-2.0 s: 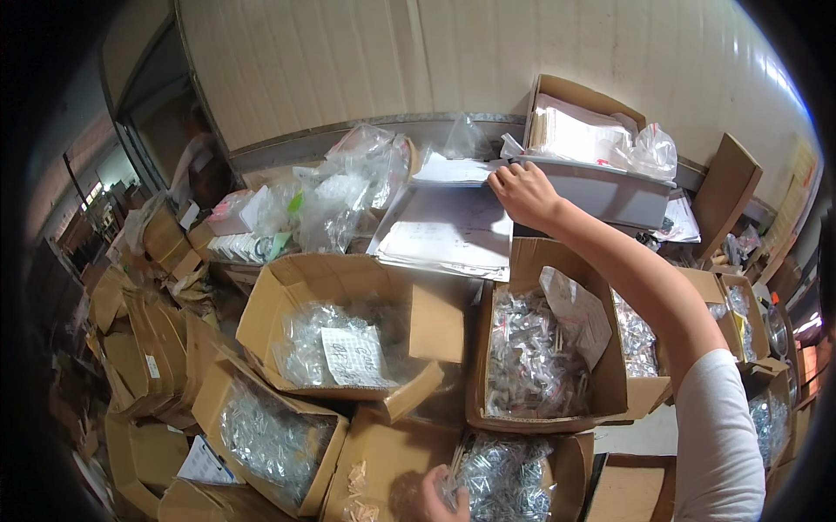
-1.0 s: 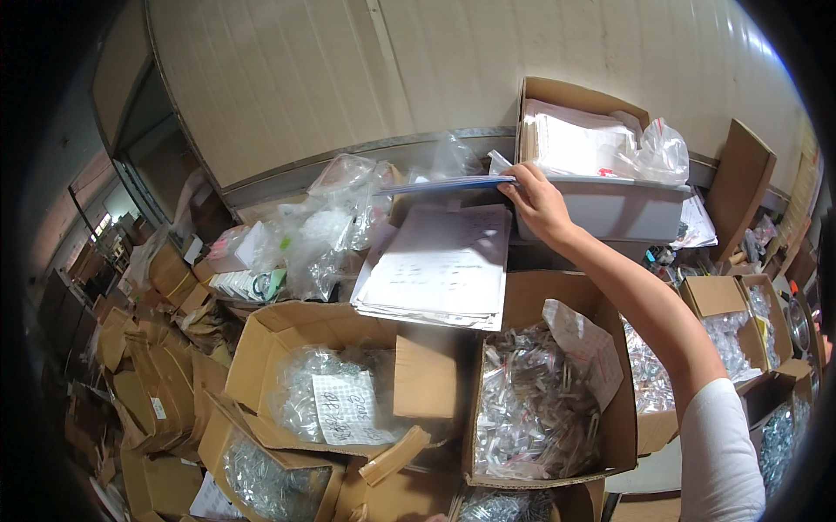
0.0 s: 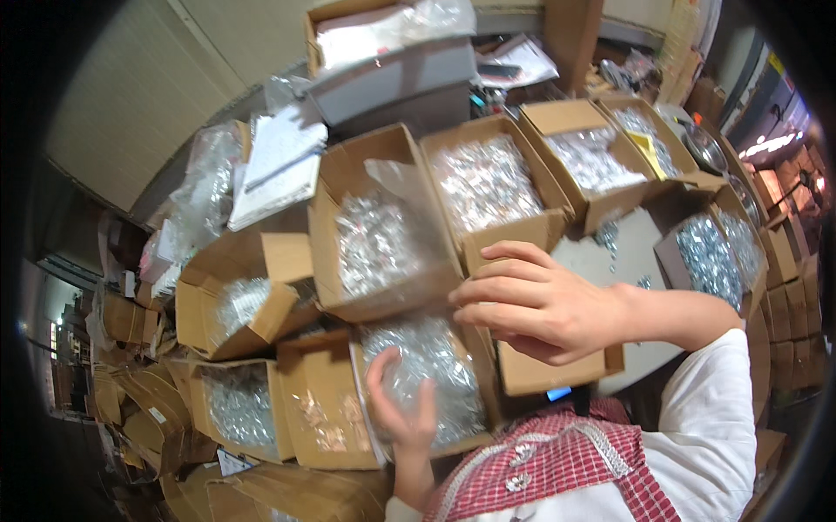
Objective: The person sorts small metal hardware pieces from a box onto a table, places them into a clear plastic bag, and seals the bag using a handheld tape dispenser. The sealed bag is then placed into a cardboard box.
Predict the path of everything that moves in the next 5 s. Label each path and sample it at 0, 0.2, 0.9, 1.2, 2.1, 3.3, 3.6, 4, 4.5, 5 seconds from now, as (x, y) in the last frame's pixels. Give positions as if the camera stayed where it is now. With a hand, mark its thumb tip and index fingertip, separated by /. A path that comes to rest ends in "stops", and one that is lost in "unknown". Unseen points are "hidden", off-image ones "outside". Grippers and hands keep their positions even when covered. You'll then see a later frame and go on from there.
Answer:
small clear plastic bag: (408, 388) (496, 374) (632, 360) (630, 349) (642, 354) (639, 367) (639, 369) (634, 370) (642, 371) (644, 372)
pinch of silver metal nuts: hidden hidden hidden hidden hidden hidden hidden (653, 327) (654, 345) (655, 367)
left hand: (427, 381)/(387, 354) (518, 380)/(494, 337) (636, 372)/(634, 346) (633, 366)/(637, 340) (636, 371)/(646, 340) (636, 385)/(643, 355) (635, 385)/(637, 351) (638, 387)/(645, 359) stops
right hand: (502, 329)/(467, 313) (578, 370)/(546, 356) (667, 327)/(661, 312) (644, 320)/(643, 307) (662, 349)/(658, 338) (663, 361)/(656, 352) (659, 366)/(653, 359) (653, 334)/(651, 323) (662, 370)/(653, 358) (660, 368)/(656, 360)

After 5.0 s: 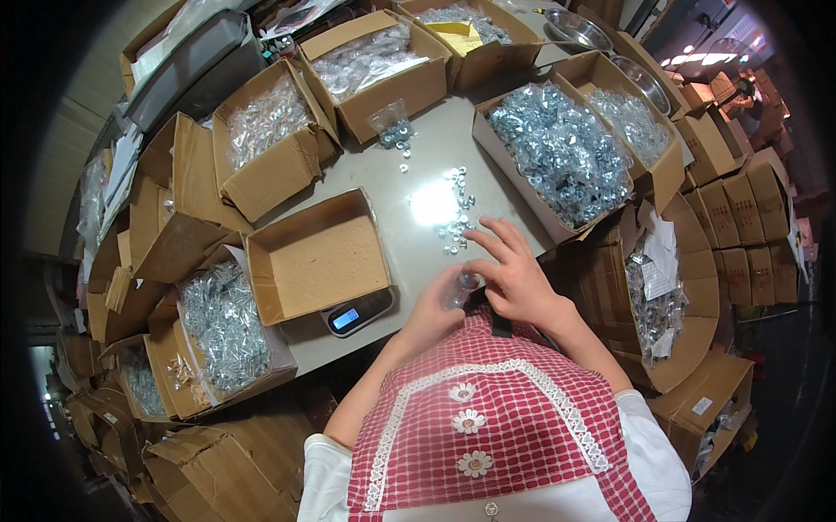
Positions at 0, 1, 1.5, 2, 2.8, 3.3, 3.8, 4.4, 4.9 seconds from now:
small clear plastic bag: (462, 288) (459, 304) (462, 299) (454, 290) stops
pinch of silver metal nuts: hidden hidden hidden hidden hidden hidden (476, 245) (459, 263) hidden
left hand: (460, 314)/(471, 268) (434, 318)/(472, 277) (441, 314)/(477, 265) (459, 313)/(466, 274) stops
right hand: (484, 281)/(471, 270) (469, 290)/(464, 277) (470, 293)/(457, 282) (478, 238)/(479, 220) (468, 233)/(472, 221) (475, 281)/(463, 266) (473, 253)/(477, 238) (469, 269)/(458, 259) (475, 272)/(459, 264)

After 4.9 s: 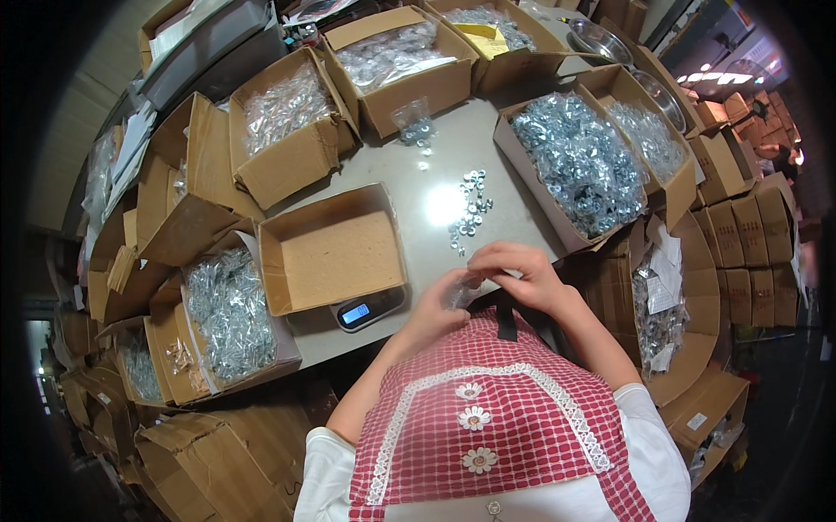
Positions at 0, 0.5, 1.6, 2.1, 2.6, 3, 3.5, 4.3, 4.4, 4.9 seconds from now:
pinch of silver metal nuts: hidden hidden hidden hidden hidden hidden (458, 240) (460, 265) (460, 279) hidden
right hand: (490, 275)/(475, 266) (460, 253)/(469, 225) (483, 287)/(468, 277) (451, 255)/(465, 229) (475, 242)/(469, 231) (480, 257)/(470, 243) (483, 291)/(460, 281) (476, 270)/(462, 261) (481, 287)/(461, 278) (465, 254)/(463, 240)

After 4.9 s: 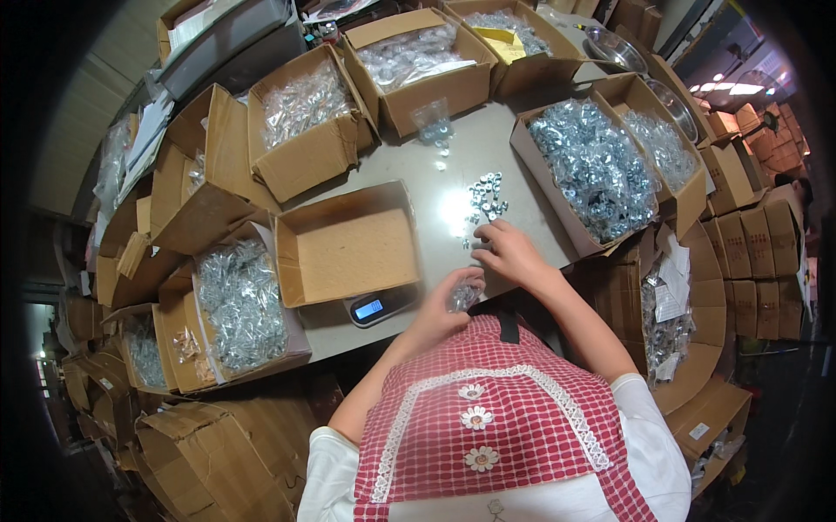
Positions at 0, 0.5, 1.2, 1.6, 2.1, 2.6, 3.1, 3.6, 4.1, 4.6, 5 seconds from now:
small clear plastic bag: (464, 294) (463, 293) (474, 280) stops
pinch of silver metal nuts: hidden hidden (510, 208) (506, 214) (484, 264) hidden hidden hidden hidden hidden hidden
pinch of silver metal nuts: hidden hidden hidden hidden hidden (502, 213) (483, 255) hidden hidden hidden hidden
pinch of silver metal nuts: hidden hidden hidden hidden hidden hidden hidden hidden (493, 213) (497, 239) (485, 251)
left hand: (467, 320)/(480, 274) (469, 319)/(473, 272) (473, 302)/(489, 260) (479, 302)/(487, 258) (473, 301)/(485, 258) stops
right hand: (479, 255)/(477, 240) (467, 253)/(464, 241) (507, 219)/(506, 200) (506, 223)/(507, 209) (502, 264)/(492, 257) (494, 230)/(502, 207) (492, 259)/(487, 248) (496, 245)/(493, 234) (491, 222)/(491, 209) (501, 247)/(501, 239) (492, 258)/(489, 246)

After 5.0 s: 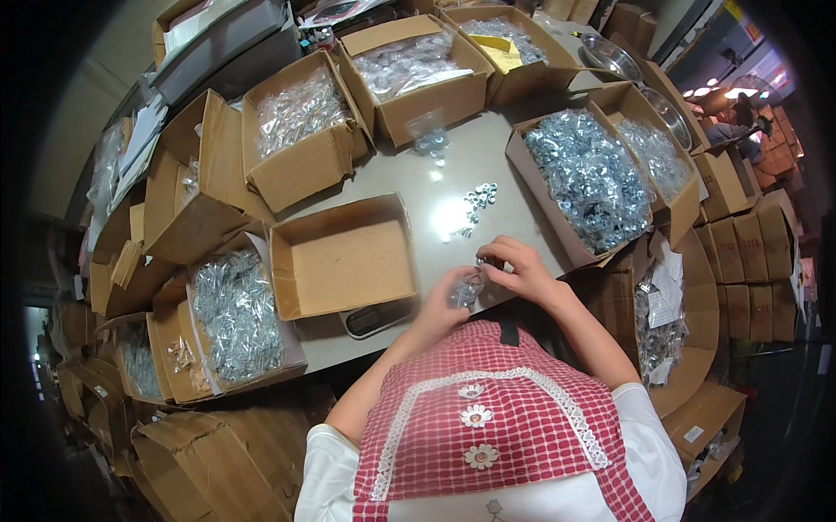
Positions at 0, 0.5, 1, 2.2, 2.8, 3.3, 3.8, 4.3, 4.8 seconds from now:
pinch of silver metal nuts: hidden hidden hidden hidden (470, 228) (490, 233) (473, 277) hidden hidden
right hand: (488, 269)/(484, 257) (486, 259)/(481, 244) (475, 237)/(473, 223) (490, 282)/(469, 271) (469, 239)/(468, 225) (493, 240)/(494, 229) (488, 285)/(469, 274) (472, 238)/(475, 226) (466, 256)/(460, 245)

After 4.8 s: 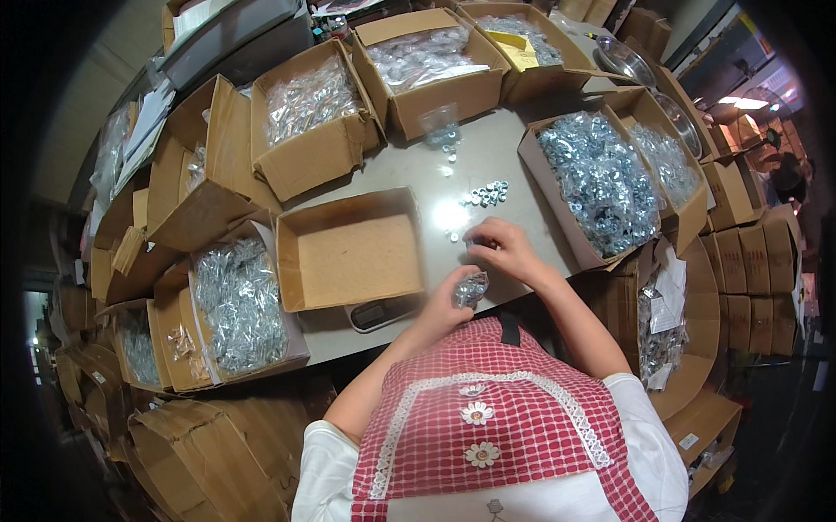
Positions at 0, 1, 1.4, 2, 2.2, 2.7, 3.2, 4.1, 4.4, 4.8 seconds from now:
small clear plastic bag: (470, 288) (466, 292) (468, 287) (475, 275) stops
left hand: (471, 311)/(480, 271) (479, 310)/(477, 270) (471, 308)/(481, 268) (478, 295)/(490, 258) (479, 296)/(491, 261) (479, 297)/(491, 261) (478, 292)/(490, 258) stops
right hand: (474, 253)/(468, 242) (457, 245)/(459, 238) (493, 285)/(476, 272) (504, 204)/(503, 185) (499, 209)/(506, 194) (499, 222)/(498, 210) (504, 270)/(487, 256) (501, 254)/(492, 241) (504, 270)/(482, 260) (500, 199)/(494, 186)

